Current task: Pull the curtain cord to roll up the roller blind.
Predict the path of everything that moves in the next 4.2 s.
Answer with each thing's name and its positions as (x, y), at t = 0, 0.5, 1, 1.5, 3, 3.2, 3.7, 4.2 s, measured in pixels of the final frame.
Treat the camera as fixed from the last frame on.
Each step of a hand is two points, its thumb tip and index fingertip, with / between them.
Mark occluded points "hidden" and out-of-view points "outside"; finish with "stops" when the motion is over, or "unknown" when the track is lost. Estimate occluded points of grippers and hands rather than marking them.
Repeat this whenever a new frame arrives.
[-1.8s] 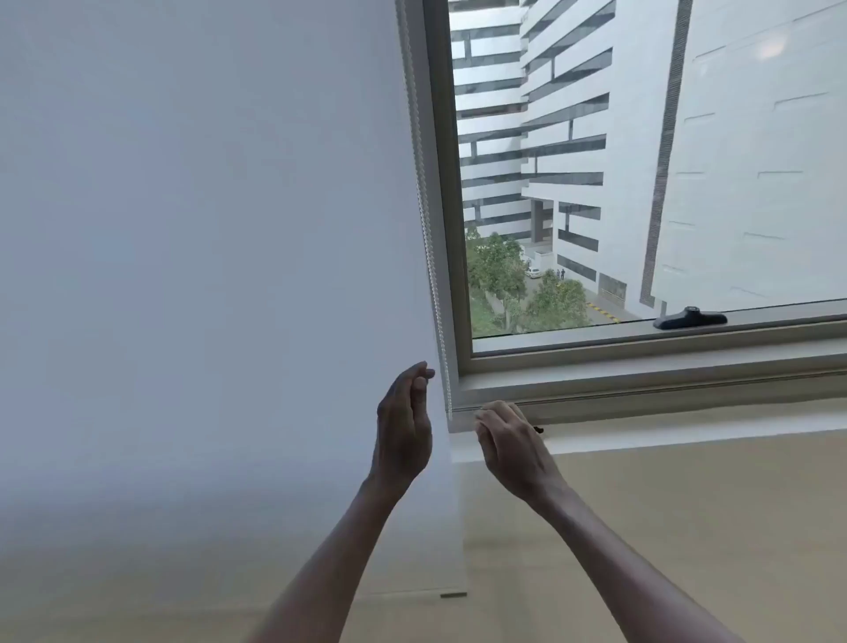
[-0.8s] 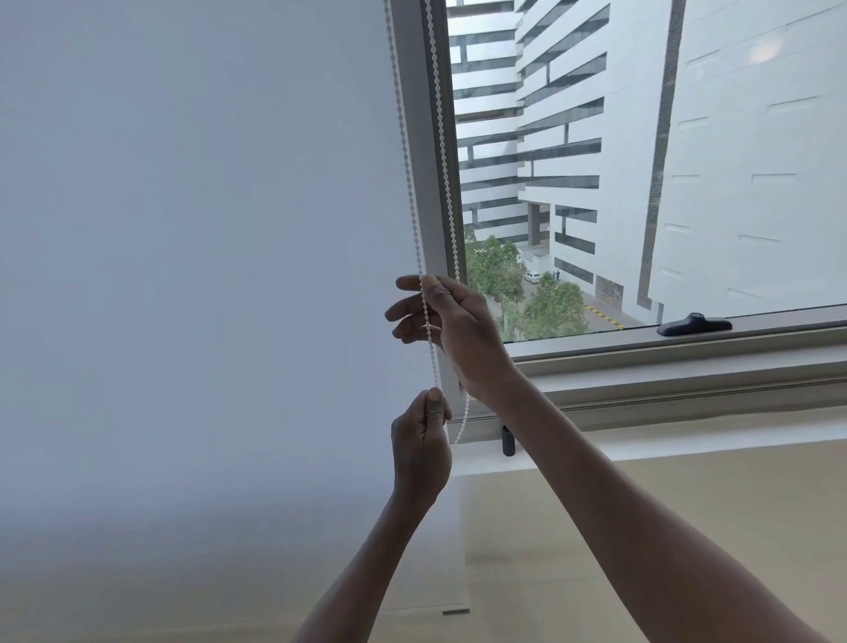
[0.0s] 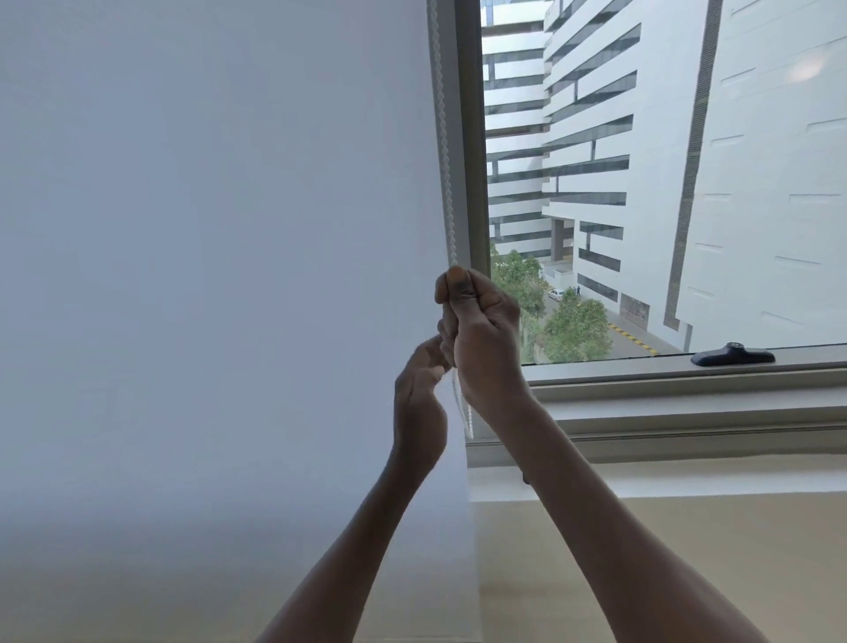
white beaded cord loop: (455, 262) (448, 240) (412, 245) (425, 242) (398, 222) (401, 231) (431, 243) (436, 231)
white roller blind: (228, 321) (218, 295) (221, 281) (222, 279) (227, 266) (225, 261) (217, 256) (209, 252)
left hand: (435, 368)/(462, 346) (423, 164)/(484, 168) (412, 261)/(431, 290) (430, 285)/(433, 321) (396, 220)/(386, 280) (399, 251)/(396, 308) (435, 267)/(415, 332) (375, 156)/(451, 162)
right hand: (453, 273)/(441, 305) (449, 328)/(443, 363) (441, 389)/(437, 413) (427, 127)/(386, 145) (450, 315)/(415, 301) (461, 228)/(418, 228) (429, 110)/(396, 131) (435, 177)/(415, 215)

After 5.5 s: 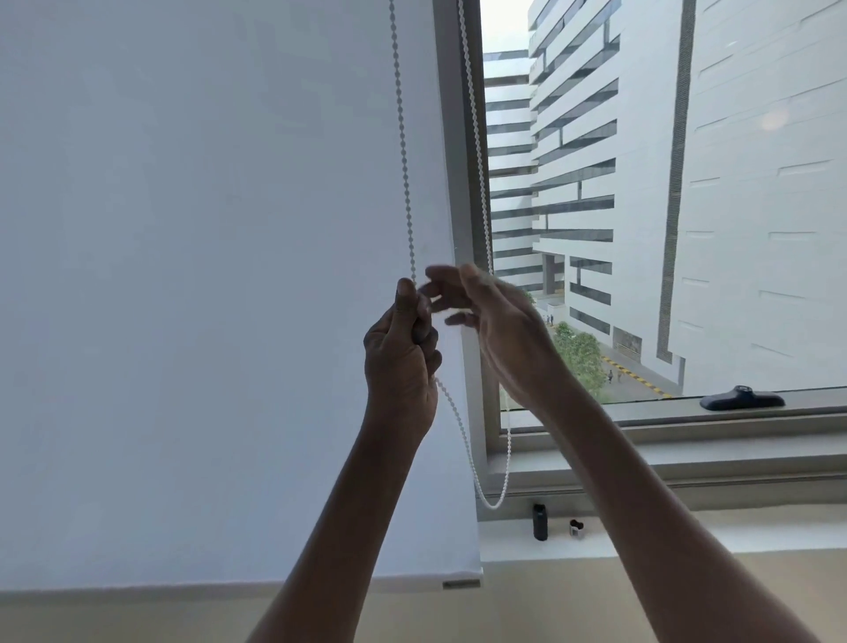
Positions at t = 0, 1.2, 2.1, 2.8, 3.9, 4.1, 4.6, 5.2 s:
white beaded cord loop: (414, 276) (466, 274) (428, 277) (476, 261) (421, 238) (423, 257) (456, 259) (475, 235)
white roller blind: (229, 297) (226, 272) (219, 261) (236, 236) (241, 209) (230, 202) (231, 198) (233, 171)
left hand: (407, 286)/(429, 322) (425, 157)/(483, 162) (429, 298)/(432, 358) (456, 325)/(477, 378) (421, 239)/(443, 253) (424, 272)/(449, 290) (460, 298)/(481, 327) (429, 258)/(484, 257)
right hand: (469, 274)/(431, 280) (467, 305)/(461, 342) (465, 362)/(438, 335) (475, 223)/(464, 254) (455, 355)/(429, 375) (478, 304)/(442, 302) (458, 150)/(416, 161) (473, 240)/(456, 268)

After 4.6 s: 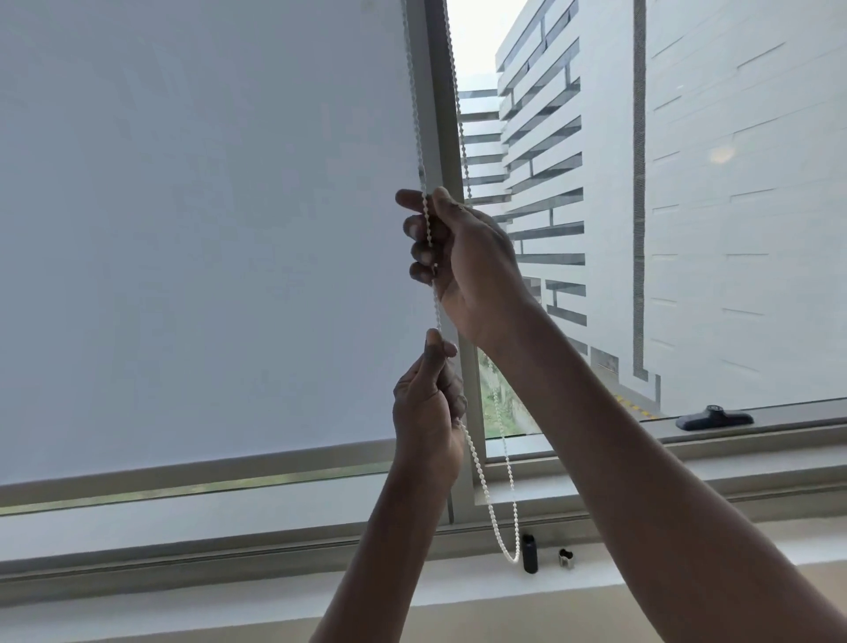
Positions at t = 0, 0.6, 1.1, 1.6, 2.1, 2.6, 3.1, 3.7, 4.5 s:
white beaded cord loop: (437, 298) (455, 276) (435, 291) (406, 271) (427, 300) (433, 306) (444, 291) (427, 298) (430, 312)
white roller blind: (214, 245) (218, 221) (227, 206) (228, 190) (214, 180) (191, 177) (195, 135) (214, 137) (195, 135)
left hand: (442, 335)/(464, 364) (411, 296)/(464, 295) (405, 177)/(439, 196) (404, 266)/(426, 284) (427, 322)/(448, 351) (439, 335)/(451, 380) (380, 199)/(447, 201) (411, 221)/(431, 237) (423, 268)/(429, 306)
right hand: (436, 197)/(397, 206) (453, 280)/(438, 308) (442, 334)/(426, 358) (427, 391)/(425, 420) (434, 202)/(400, 206) (431, 197)/(408, 218) (447, 325)/(427, 347) (430, 356)/(433, 392) (410, 156)/(377, 158)

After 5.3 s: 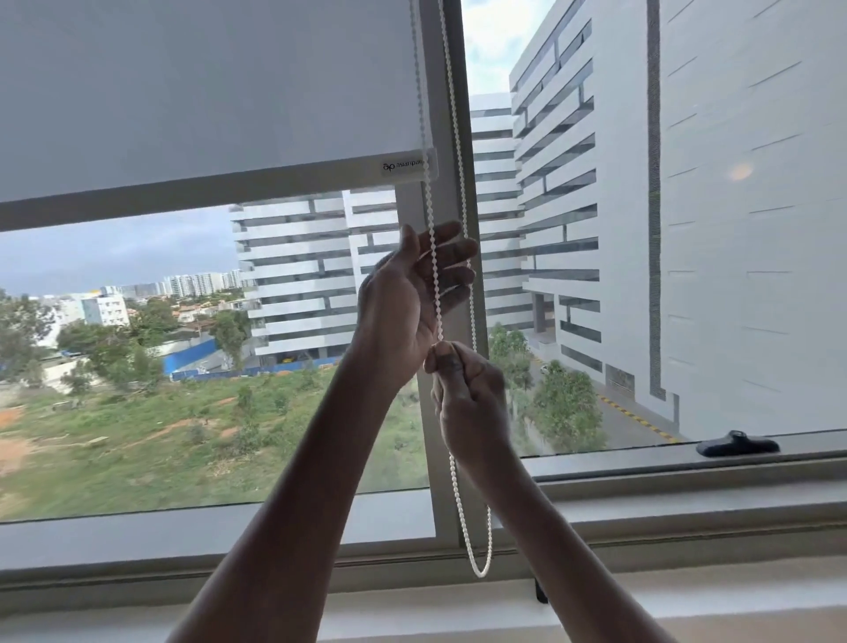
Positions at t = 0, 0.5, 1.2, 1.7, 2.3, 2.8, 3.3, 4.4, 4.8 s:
white beaded cord loop: (438, 305) (407, 280) (434, 311) (444, 279) (434, 289) (433, 296) (444, 305) (415, 310) (416, 303)
white roller blind: (212, 103) (228, 77) (171, 42) (176, 16) (186, 18) (85, 11) hidden hidden hidden
left hand: (410, 230)/(463, 235) (402, 276)/(422, 314) (441, 335)/(456, 385) (401, 289)/(460, 289) (428, 255)/(454, 283) (433, 320)/(453, 349) (439, 338)/(450, 375) (398, 237)/(412, 269) (415, 326)/(427, 365)
right hand: (442, 346)/(425, 376) (432, 397)/(439, 431) (431, 200)/(394, 207) (445, 290)/(430, 324) (445, 379)/(458, 410) (445, 243)/(412, 245) (440, 221)/(423, 243) (426, 356)/(415, 382) (440, 249)/(401, 258)

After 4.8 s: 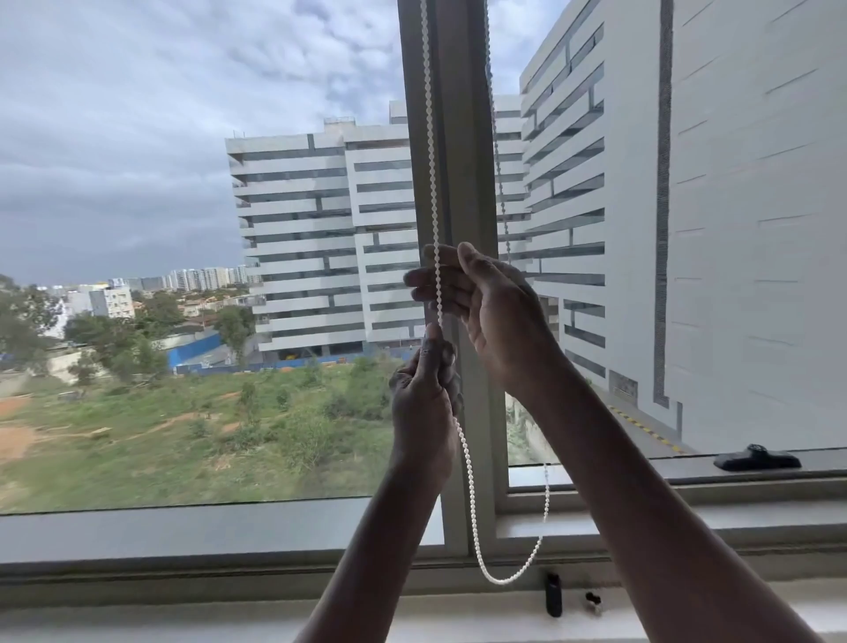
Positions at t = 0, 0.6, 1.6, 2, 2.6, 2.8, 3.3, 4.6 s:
white beaded cord loop: (439, 305) (459, 296) (424, 303) (447, 303) (467, 304) (457, 295) (446, 310) (456, 306)
left hand: (437, 329)/(451, 370) (450, 359)/(483, 398) (415, 272)/(425, 308) (445, 327)/(468, 371) (463, 375)/(477, 416) (427, 314)/(482, 326) (431, 246)/(442, 292) (424, 325)/(482, 346)
right hand: (466, 250)/(426, 258) (458, 270)/(445, 307) (454, 366)/(425, 371) (454, 233)/(415, 245) (464, 258)/(453, 289) (458, 304)/(449, 341) (453, 364)/(460, 402) (458, 260)/(448, 294)

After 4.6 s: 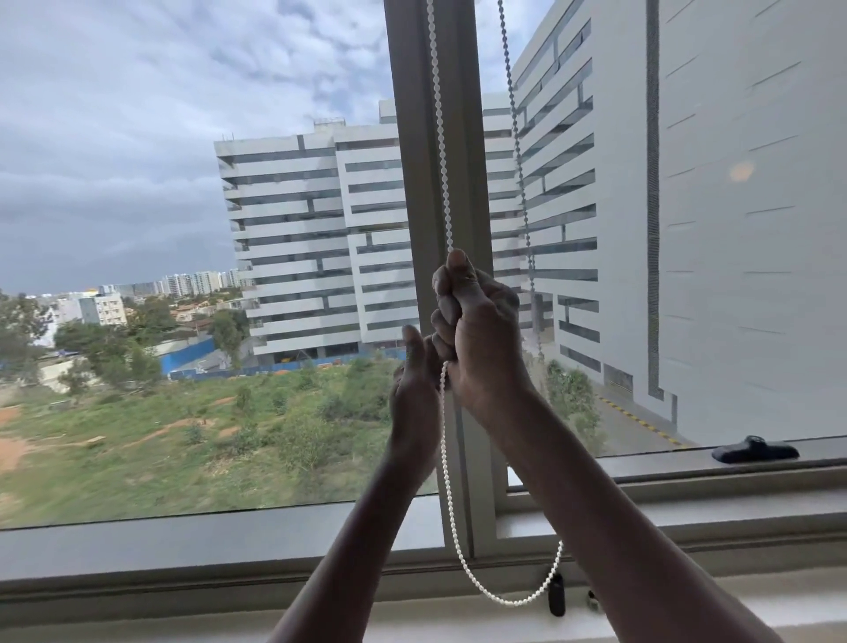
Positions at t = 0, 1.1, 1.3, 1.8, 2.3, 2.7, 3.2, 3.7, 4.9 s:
white beaded cord loop: (450, 305) (421, 300) (434, 306) (442, 305) (436, 317) (421, 310) (416, 303) (448, 303) (426, 297)
left hand: (418, 325)/(478, 345) (415, 300)/(443, 325) (431, 323)/(450, 352) (441, 373)/(442, 421) (382, 246)/(458, 256) (402, 249)/(426, 283) (412, 321)/(439, 362) (446, 352)/(456, 410) (416, 282)/(434, 349)
right hand: (451, 257)/(441, 293) (463, 302)/(423, 312) (445, 250)/(408, 263) (441, 259)/(429, 287) (438, 338)/(435, 377) (431, 380)/(435, 416) (435, 306)/(411, 282) (444, 227)/(421, 250) (447, 348)/(414, 347)

